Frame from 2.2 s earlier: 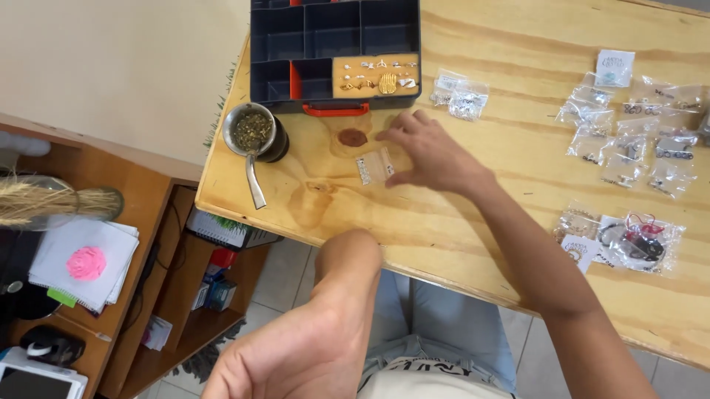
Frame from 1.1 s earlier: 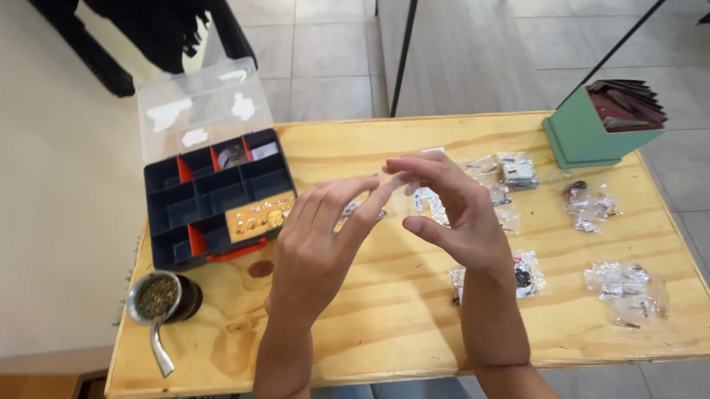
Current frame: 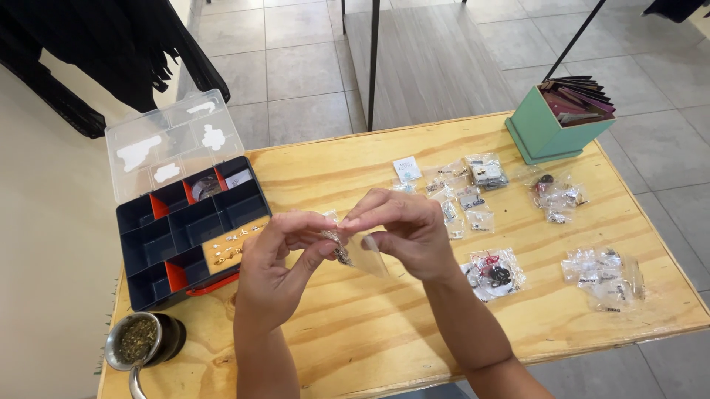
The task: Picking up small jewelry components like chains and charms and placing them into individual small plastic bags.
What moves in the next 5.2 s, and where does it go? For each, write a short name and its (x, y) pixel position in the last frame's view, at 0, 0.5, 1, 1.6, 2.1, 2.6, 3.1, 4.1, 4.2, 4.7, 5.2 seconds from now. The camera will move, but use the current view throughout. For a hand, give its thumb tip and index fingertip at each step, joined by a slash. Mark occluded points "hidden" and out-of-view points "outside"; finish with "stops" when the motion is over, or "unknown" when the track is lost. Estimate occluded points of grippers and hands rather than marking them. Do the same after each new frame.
small clear plastic bag with white label: (359, 255) (354, 218) (315, 190) (303, 191) (305, 193) (315, 193) (277, 177) hidden hidden hidden hidden
thin silver chain: (336, 243) hidden hidden (321, 212) (318, 209) (326, 208) (319, 209) (398, 198) (393, 201) (359, 201) (358, 206)
left hand: (334, 244)/(329, 226) (305, 210)/(296, 197) (293, 185)/(283, 168) (292, 186)/(287, 172) (283, 188)/(285, 182) (281, 192)/(287, 188) (232, 201)/(234, 197) (350, 214)/(336, 191) (359, 213)/(347, 193) (356, 214)/(338, 203) (334, 206)/(333, 205)
right hand: (364, 242)/(353, 230) (360, 203)/(356, 199) (326, 200)/(326, 192) (311, 196)/(302, 185) (302, 217)/(292, 190) (314, 220)/(310, 190) (312, 223)/(316, 193) (447, 149)/(426, 188) (446, 153)/(418, 191) (419, 172)/(364, 189) (372, 207)/(361, 190)

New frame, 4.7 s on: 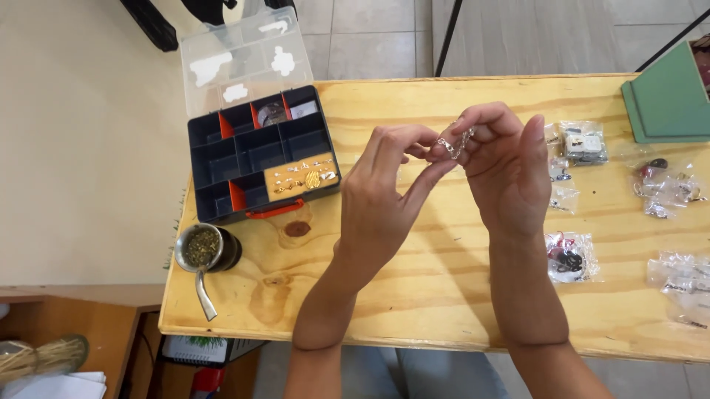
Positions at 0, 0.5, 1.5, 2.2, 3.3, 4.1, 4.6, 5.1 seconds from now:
thin silver chain: (456, 143) (453, 148) (403, 170) (423, 101) (391, 127) (434, 172) (470, 160) hidden
left hand: (449, 157)/(433, 140) (430, 143)/(431, 141) (410, 143)/(403, 148) (268, 113)/(285, 137) (379, 133)/(394, 134) (403, 160)/(424, 145) (438, 156)/(473, 164) (410, 137)/(441, 92)
right hand: (541, 118)/(462, 130) (464, 153)/(455, 132) (410, 181)/(406, 178) (592, 79)/(583, 120) (451, 132)/(455, 117) (441, 160)/(451, 145) (479, 118)/(486, 114) (423, 145)/(433, 147)

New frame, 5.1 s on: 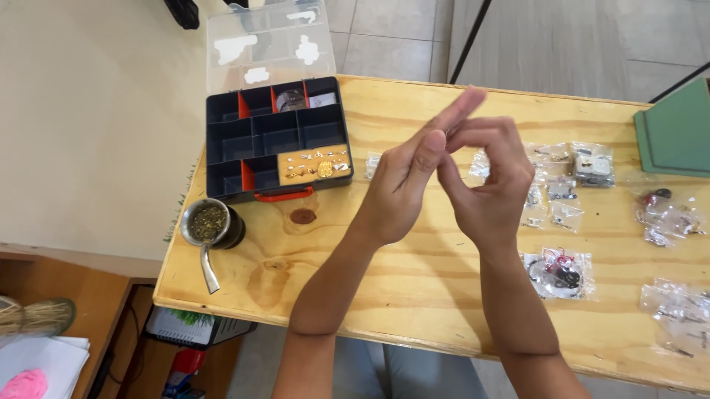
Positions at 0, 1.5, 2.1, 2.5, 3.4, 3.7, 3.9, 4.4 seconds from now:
thin silver chain: hidden (470, 160) (462, 166) (476, 182) (458, 196) (455, 201) (451, 217) (461, 174)
left hand: (436, 131)/(469, 92) (458, 172)/(463, 145) (466, 168)/(461, 155) (462, 166)/(469, 162) (442, 164)/(457, 173) (442, 170)/(459, 174) (437, 173)/(462, 174) (457, 171)/(460, 158)
right hand: (442, 144)/(452, 147) (470, 158)/(477, 154) (483, 157)/(487, 157) (488, 171)/(480, 171) (478, 177)/(462, 206) (477, 172)/(462, 202) (477, 173)/(461, 204) (481, 171)/(463, 189)

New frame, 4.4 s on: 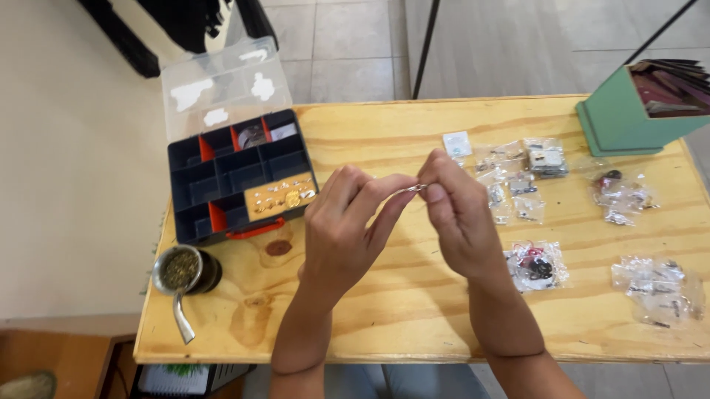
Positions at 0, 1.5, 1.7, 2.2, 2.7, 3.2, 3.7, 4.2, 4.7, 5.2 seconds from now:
thin silver chain: (416, 190) hidden hidden (413, 192) (417, 200) (416, 217) (416, 215) (416, 197) (418, 198) (428, 187)
left hand: (411, 188)/(410, 177) (378, 189)/(417, 187) (396, 195)/(416, 189) (406, 187)/(408, 182) (379, 167)/(407, 179) (408, 185)/(417, 186) (408, 190)/(419, 189) (410, 187)/(407, 180) (414, 190)/(408, 190) (417, 183)/(414, 180)
right hand: (434, 185)/(423, 203) (430, 188)/(426, 204) (428, 187)/(414, 204) (422, 188)/(406, 196) (427, 187)/(411, 201) (427, 190)/(417, 211) (432, 189)/(422, 212) (426, 189)/(415, 203) (425, 198)/(418, 213) (436, 189)/(425, 204)

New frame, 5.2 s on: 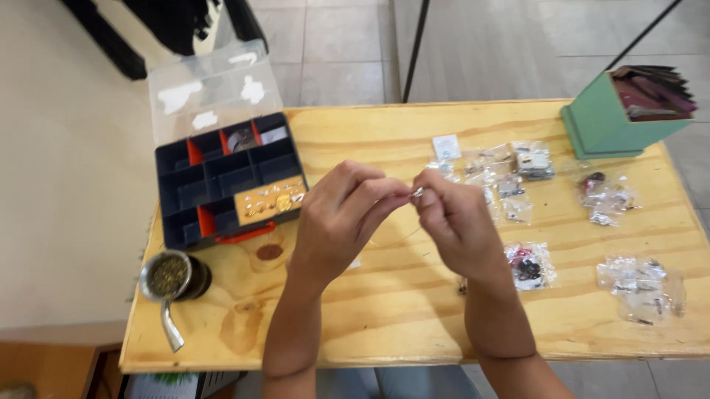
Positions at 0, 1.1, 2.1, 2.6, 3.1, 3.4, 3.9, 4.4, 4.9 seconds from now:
thin silver chain: (417, 194) (391, 228) (296, 203) (378, 207) (413, 188) (391, 239) (437, 137) (444, 127) (346, 208)
left hand: (405, 190)/(403, 187) (379, 197)/(370, 201) (2, 289)/(9, 289) (271, 141)/(273, 131) (405, 219)/(409, 182) (397, 190)/(401, 184) (341, 180)/(365, 205) (207, 180)/(220, 208) (177, 184)/(199, 192)
right hand: (424, 195)/(414, 210) (413, 204)/(409, 205) (448, 169)/(452, 170) (477, 152)/(473, 155) (434, 162)/(427, 166) (430, 162)/(419, 161) (554, 149)/(540, 93) outside (628, 119)/(634, 116)

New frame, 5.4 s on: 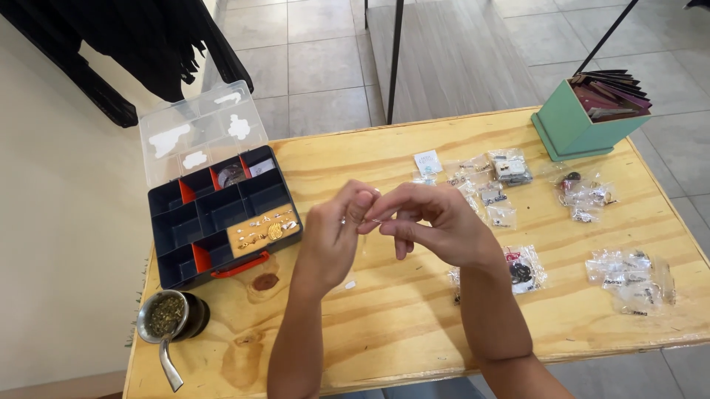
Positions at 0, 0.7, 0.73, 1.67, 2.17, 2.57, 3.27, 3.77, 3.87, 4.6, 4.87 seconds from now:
thin silver chain: (375, 221) (388, 206) (386, 206) (449, 183) (438, 183) (358, 228) (361, 222) (412, 171) (420, 174) (443, 222) (430, 205)
left hand: (363, 191)/(377, 211) (370, 193)/(389, 201) (368, 194)/(385, 203) (327, 234)/(324, 239) (296, 219)/(307, 239) (284, 217)/(302, 228) (319, 239)/(366, 200) (320, 205)/(348, 202) (318, 210)/(341, 205) (390, 211)/(415, 204) (400, 223)/(435, 234)
right hand: (381, 232)/(372, 218) (405, 203)/(397, 170) (406, 203)/(397, 173) (529, 165)/(536, 158) (557, 127)/(562, 117) unknown

